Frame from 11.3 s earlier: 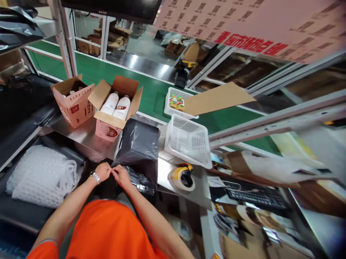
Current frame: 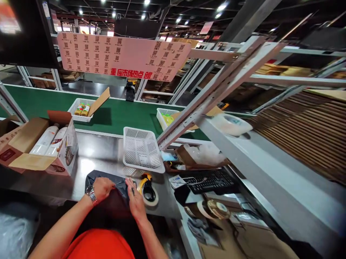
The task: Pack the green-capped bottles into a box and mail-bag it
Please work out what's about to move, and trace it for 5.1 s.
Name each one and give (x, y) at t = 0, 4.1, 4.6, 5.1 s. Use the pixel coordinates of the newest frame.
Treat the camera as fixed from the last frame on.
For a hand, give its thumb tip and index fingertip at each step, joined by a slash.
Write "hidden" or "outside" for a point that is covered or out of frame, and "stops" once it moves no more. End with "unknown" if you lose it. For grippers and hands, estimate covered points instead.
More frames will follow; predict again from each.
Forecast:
yellow tape dispenser with tape roll: (148, 191) (113, 178) hidden hidden
left hand: (111, 186)/(114, 188) (137, 236)/(147, 216) (102, 208)/(110, 203) (98, 196)/(95, 172)
right hand: (126, 186)/(122, 180) (114, 182)/(111, 171) unknown

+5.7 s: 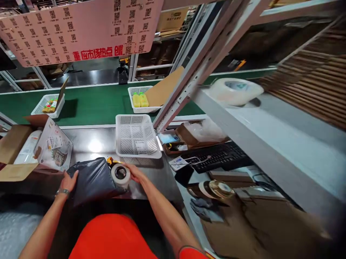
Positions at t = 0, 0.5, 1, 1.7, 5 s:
black plastic mail bag parcel: (95, 180) (88, 177) (97, 175) (96, 167) hidden
yellow tape dispenser with tape roll: (119, 173) (126, 177) (142, 206) (122, 203) hidden
left hand: (77, 172)/(66, 171) (114, 190)/(116, 180) (110, 163)/(108, 152) (118, 156)/(112, 153) unknown
right hand: (122, 165)/(120, 166) (126, 166)/(124, 169) (143, 194)/(136, 193) (120, 195)/(117, 194) unknown

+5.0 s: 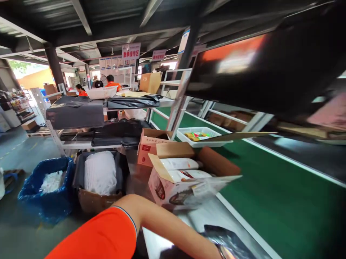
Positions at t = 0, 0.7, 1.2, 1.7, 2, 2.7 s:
black plastic mail bag parcel: hidden (218, 257) outside outside outside outside

